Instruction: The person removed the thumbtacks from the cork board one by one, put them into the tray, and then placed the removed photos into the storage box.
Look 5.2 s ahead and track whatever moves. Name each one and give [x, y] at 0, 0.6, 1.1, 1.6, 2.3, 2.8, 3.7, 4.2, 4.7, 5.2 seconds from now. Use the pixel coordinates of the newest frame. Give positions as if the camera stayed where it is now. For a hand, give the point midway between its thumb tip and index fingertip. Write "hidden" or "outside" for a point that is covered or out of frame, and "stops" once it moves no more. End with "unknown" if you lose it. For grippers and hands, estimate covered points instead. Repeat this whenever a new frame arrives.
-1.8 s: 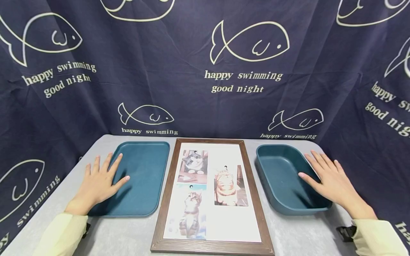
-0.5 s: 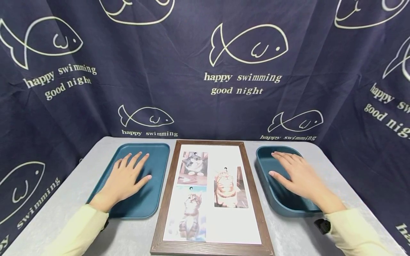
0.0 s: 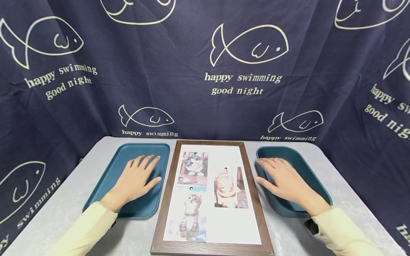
left hand: [163, 168] [173, 170] [182, 171] [193, 173] [208, 174] [217, 170] [229, 167] [231, 169] stops
right hand: [261, 170] [246, 178] [240, 186] [237, 191] [236, 196] stops

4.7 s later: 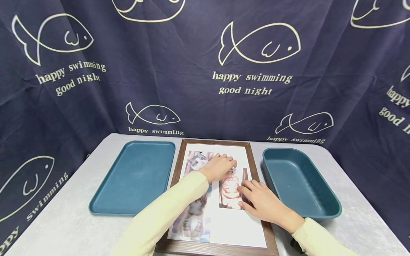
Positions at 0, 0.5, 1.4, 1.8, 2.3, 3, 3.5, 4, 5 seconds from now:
left hand: [237, 171] [238, 171] [238, 169] [238, 169] [238, 169] [238, 170] [238, 168] [233, 168] [210, 162]

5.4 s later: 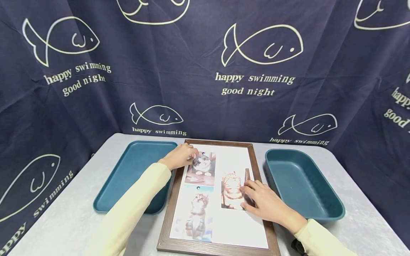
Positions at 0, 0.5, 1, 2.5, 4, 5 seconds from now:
left hand: [199, 159] [184, 158] [175, 157] [170, 160] [202, 162] [223, 169]

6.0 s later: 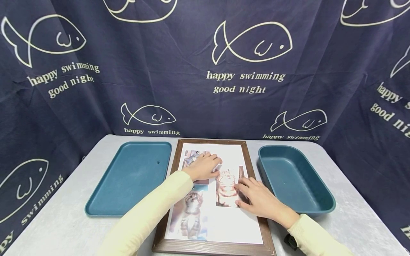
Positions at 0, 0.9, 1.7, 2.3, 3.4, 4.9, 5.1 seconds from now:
right hand: [239, 195] [240, 197] [239, 195] [245, 186] [278, 170] [319, 170] [320, 172]

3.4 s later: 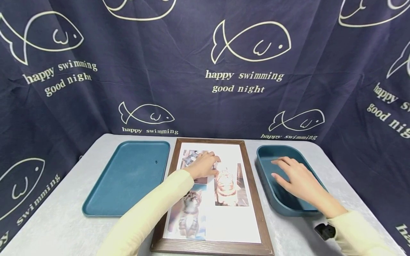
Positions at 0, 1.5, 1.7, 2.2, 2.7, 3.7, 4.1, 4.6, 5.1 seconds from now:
ginger cat photo: [231, 184] [230, 182] [230, 181] [230, 179] [229, 177] [232, 168] [236, 162] [246, 157] [260, 159]
left hand: [224, 168] [222, 165] [222, 163] [222, 160] [223, 157] [226, 146] [230, 142] [237, 137] [249, 139]
right hand: [276, 170] [317, 169] [318, 171] stops

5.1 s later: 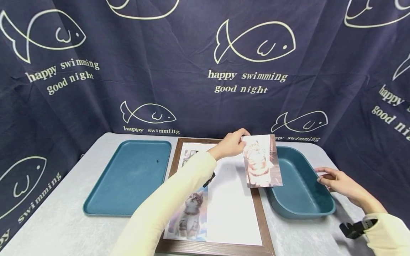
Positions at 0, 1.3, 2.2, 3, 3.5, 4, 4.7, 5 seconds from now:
ginger cat photo: [262, 161] [285, 168] [287, 184] [291, 191] stops
left hand: [252, 140] [275, 147] [278, 160] [279, 162] [278, 162] [266, 162] [244, 160] [235, 159]
right hand: [320, 177] [321, 177] [321, 177] [320, 177] [320, 177] [321, 177] [322, 168] [315, 163]

